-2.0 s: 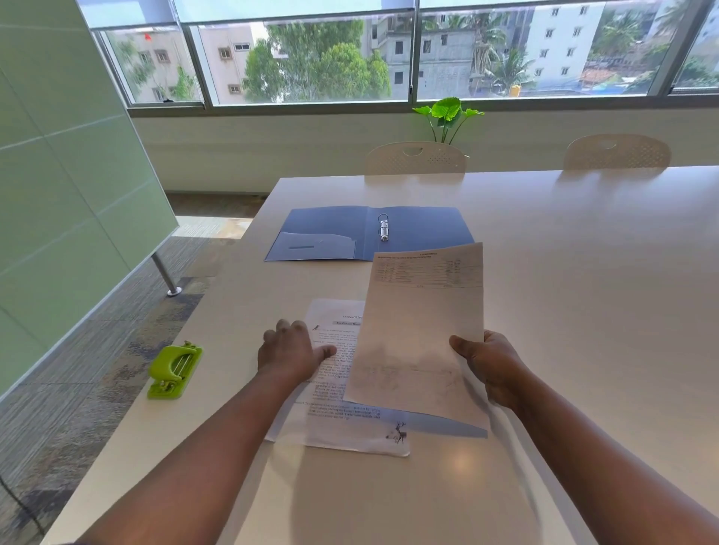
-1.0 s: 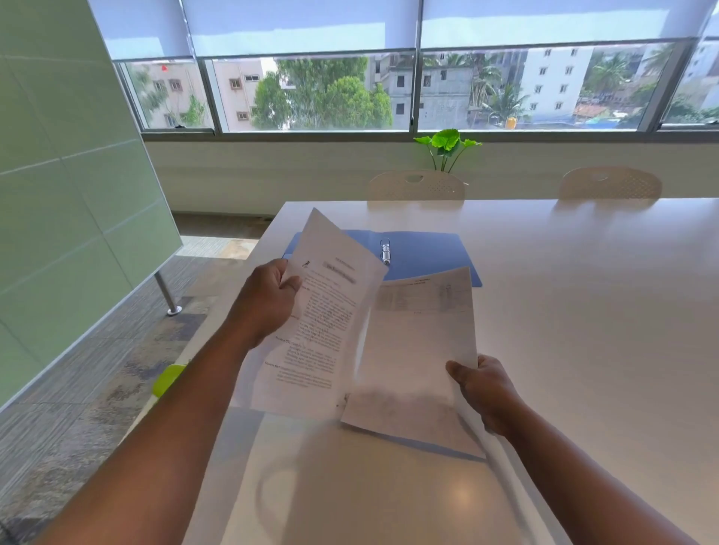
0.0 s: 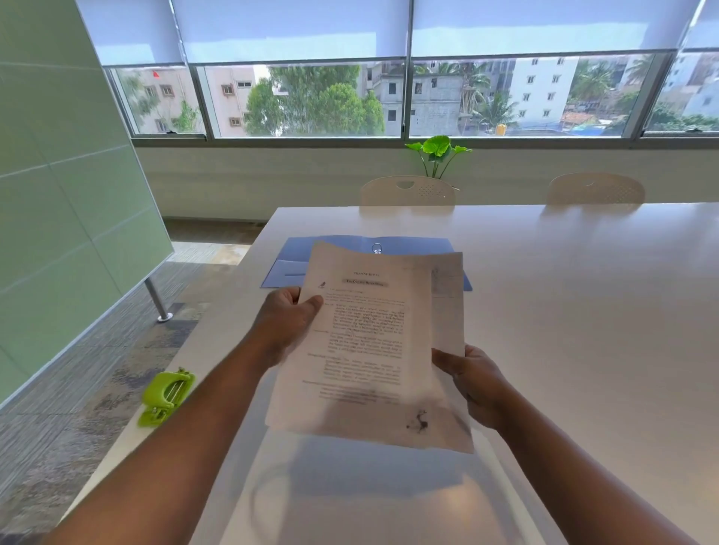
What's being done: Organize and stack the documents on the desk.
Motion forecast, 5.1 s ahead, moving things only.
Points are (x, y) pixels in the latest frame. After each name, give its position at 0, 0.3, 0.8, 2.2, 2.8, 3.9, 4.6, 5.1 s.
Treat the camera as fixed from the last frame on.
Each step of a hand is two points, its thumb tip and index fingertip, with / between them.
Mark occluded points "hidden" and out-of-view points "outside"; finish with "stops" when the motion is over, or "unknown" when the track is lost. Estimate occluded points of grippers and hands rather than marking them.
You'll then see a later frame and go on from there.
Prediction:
stack of printed papers: (446, 343) (397, 354) (389, 350) (397, 319) (399, 317) (394, 330) (389, 389) (376, 359)
left hand: (318, 298)/(323, 302) (330, 313)/(330, 315) (342, 315)/(342, 311) (348, 313)/(347, 303) (354, 337)/(352, 319) (348, 338)/(352, 328) (345, 309)/(348, 305) (315, 305)/(324, 309)
right hand: (428, 354)/(422, 345) (432, 350)/(419, 342) (437, 341)/(422, 327) (432, 351)/(418, 328) (428, 348)/(420, 333) (431, 343)/(418, 335) (425, 368)/(414, 368) (445, 346)/(449, 339)

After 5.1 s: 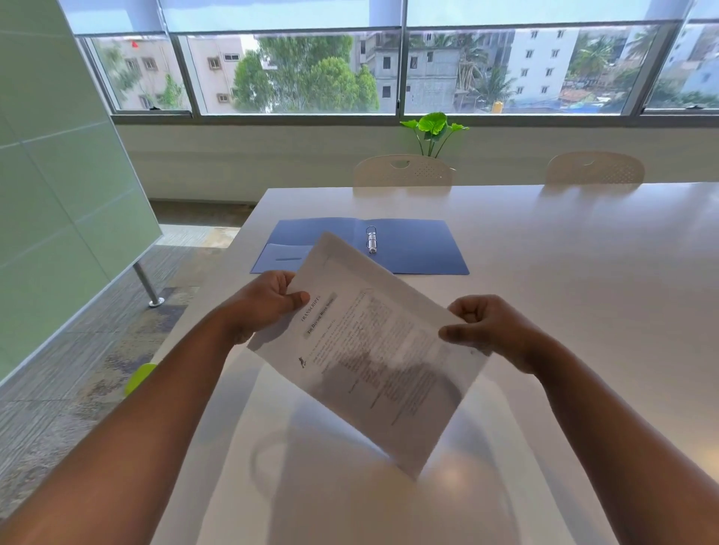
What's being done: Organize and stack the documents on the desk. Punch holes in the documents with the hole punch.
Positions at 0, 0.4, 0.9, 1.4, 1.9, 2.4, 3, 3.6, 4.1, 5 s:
stack of printed papers: (371, 348) (378, 301) (380, 314) (376, 319) (376, 318) (375, 323) (376, 317) (366, 335) (371, 377) (371, 393)
left hand: (306, 292)/(316, 297) (294, 289)/(304, 281) (316, 326)/(315, 313) (313, 327)/(312, 315) (293, 332)/(294, 307) (295, 335)/(294, 312) (301, 327)/(299, 314) (301, 292)/(306, 282) (333, 292)/(335, 293) (333, 321)/(325, 273)
right hand: (443, 334)/(447, 327) (441, 319)/(434, 300) (435, 329)/(430, 316) (437, 334)/(430, 320) (440, 337)/(429, 319) (424, 340)/(423, 324) (426, 338)/(424, 323) (446, 316)/(453, 292) (397, 355)/(392, 353) (391, 360)/(386, 366)

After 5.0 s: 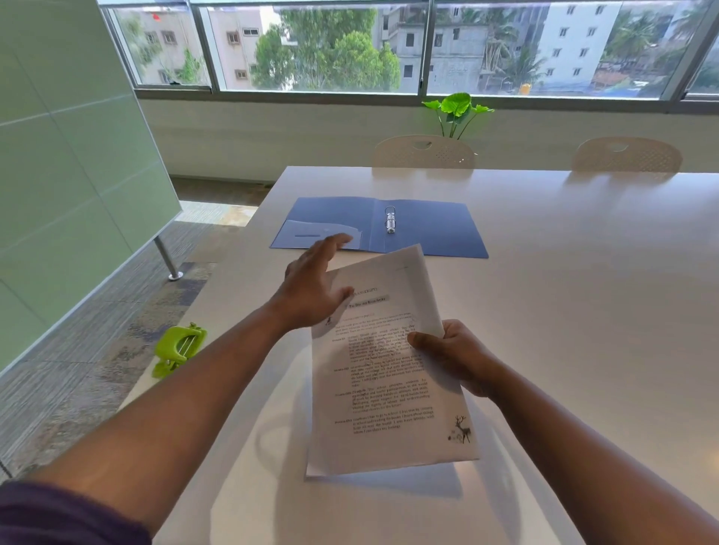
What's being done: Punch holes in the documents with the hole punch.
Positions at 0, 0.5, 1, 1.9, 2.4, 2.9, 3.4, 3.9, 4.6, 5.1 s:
stack of printed papers: (388, 365) (338, 349) (308, 349) (435, 343) (454, 351) (455, 344) (451, 349) (455, 346) (443, 347) (437, 343)
green hole punch: (179, 348) (179, 348) (168, 350) (346, 330) (378, 342) stops
left hand: (353, 294)/(347, 247) (211, 318)/(197, 302) (165, 332)/(168, 342) (338, 318)/(334, 325) (366, 327)/(363, 334) (366, 326)/(364, 334) stops
right hand: (409, 335)/(403, 341) (367, 322)/(359, 326) (333, 326)/(327, 328) (462, 328)/(455, 326) (480, 337)/(473, 332) (480, 333)/(474, 327) (475, 336)/(470, 328) (478, 337)/(473, 331) (468, 332)/(466, 327) (464, 317)/(459, 313)

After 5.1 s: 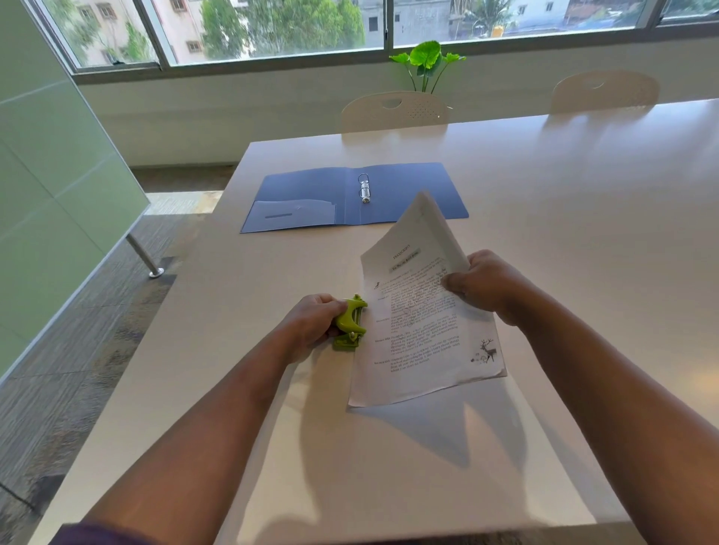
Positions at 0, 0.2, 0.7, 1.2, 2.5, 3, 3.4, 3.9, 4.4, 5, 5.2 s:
left hand: (346, 303)/(349, 314) (346, 302)/(349, 314) (345, 300)/(350, 314) (344, 298)/(349, 311) (349, 289)/(351, 303) (350, 289)/(351, 302) (349, 290)/(350, 303) (350, 289)/(351, 303) (349, 288)/(352, 303) (352, 291)/(351, 304) (356, 295)/(345, 298)
right hand: (446, 283)/(441, 279) (444, 279)/(440, 274) (439, 294)/(438, 287) (440, 298)/(436, 293) (437, 289)/(434, 284) stops

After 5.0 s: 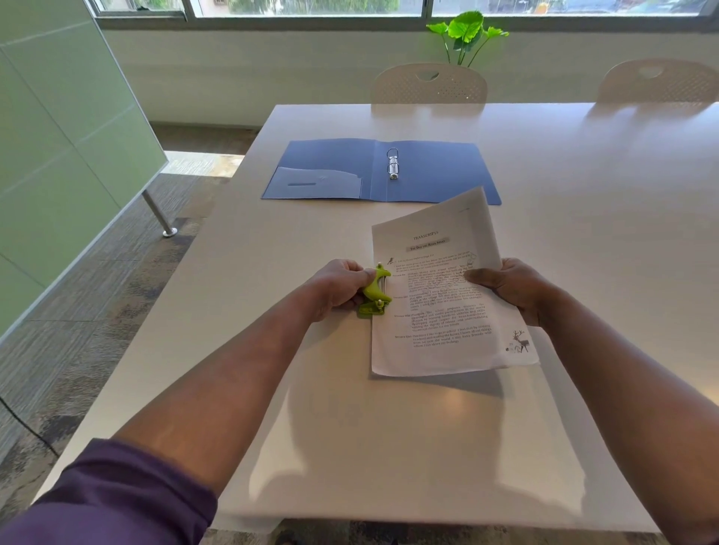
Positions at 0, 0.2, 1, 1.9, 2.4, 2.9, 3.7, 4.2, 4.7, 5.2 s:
stack of printed papers: (443, 290) (442, 291) (444, 292) (445, 290) (478, 290) (559, 291) (629, 319) (617, 320) stops
left hand: (375, 270)/(373, 283) (380, 274)/(368, 276) (374, 285)/(345, 301) (380, 273)/(362, 293) (381, 274)/(360, 267) (483, 272)/(477, 271) (567, 293)/(557, 276) (567, 299)/(550, 287) (567, 301)/(549, 299) (567, 302)/(548, 294)
right hand: (466, 278)/(461, 272) (466, 278)/(462, 271) (466, 276)/(460, 273) (467, 273)/(463, 268) (504, 281)/(498, 277) (591, 291)/(577, 284) (681, 302)/(677, 292) (680, 306)/(681, 289) (587, 296)/(605, 276) (584, 298)/(603, 278)

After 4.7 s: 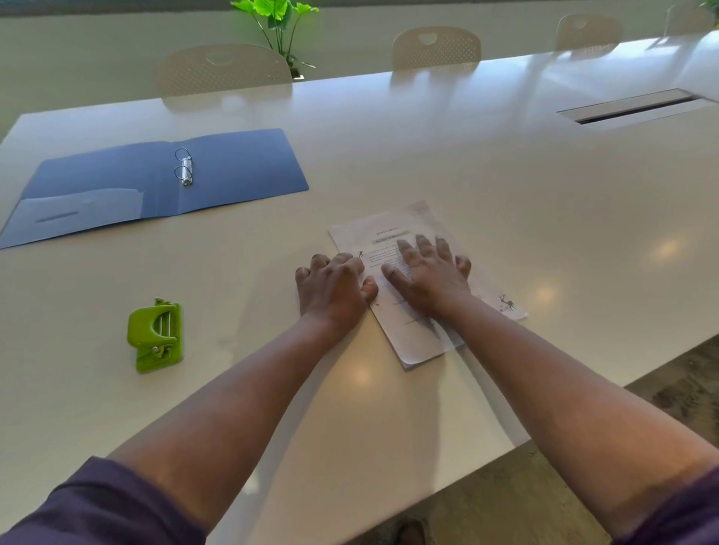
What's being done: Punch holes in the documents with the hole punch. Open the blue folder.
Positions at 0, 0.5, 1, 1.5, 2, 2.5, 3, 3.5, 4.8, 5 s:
green hole punch: (155, 334) (155, 334) (155, 334) (155, 334) (142, 341) (129, 349) outside outside outside outside
left hand: (370, 277)/(358, 277) (369, 277)/(357, 273) (369, 273)/(358, 266) (258, 269)/(258, 272) (122, 313)/(132, 285) (114, 330)/(114, 343) outside outside outside outside
right hand: (387, 266)/(403, 240) (384, 268)/(402, 242) (384, 268)/(402, 240) (284, 282)/(291, 246) (152, 370)/(168, 291) (122, 385)/(140, 297) outside outside outside outside

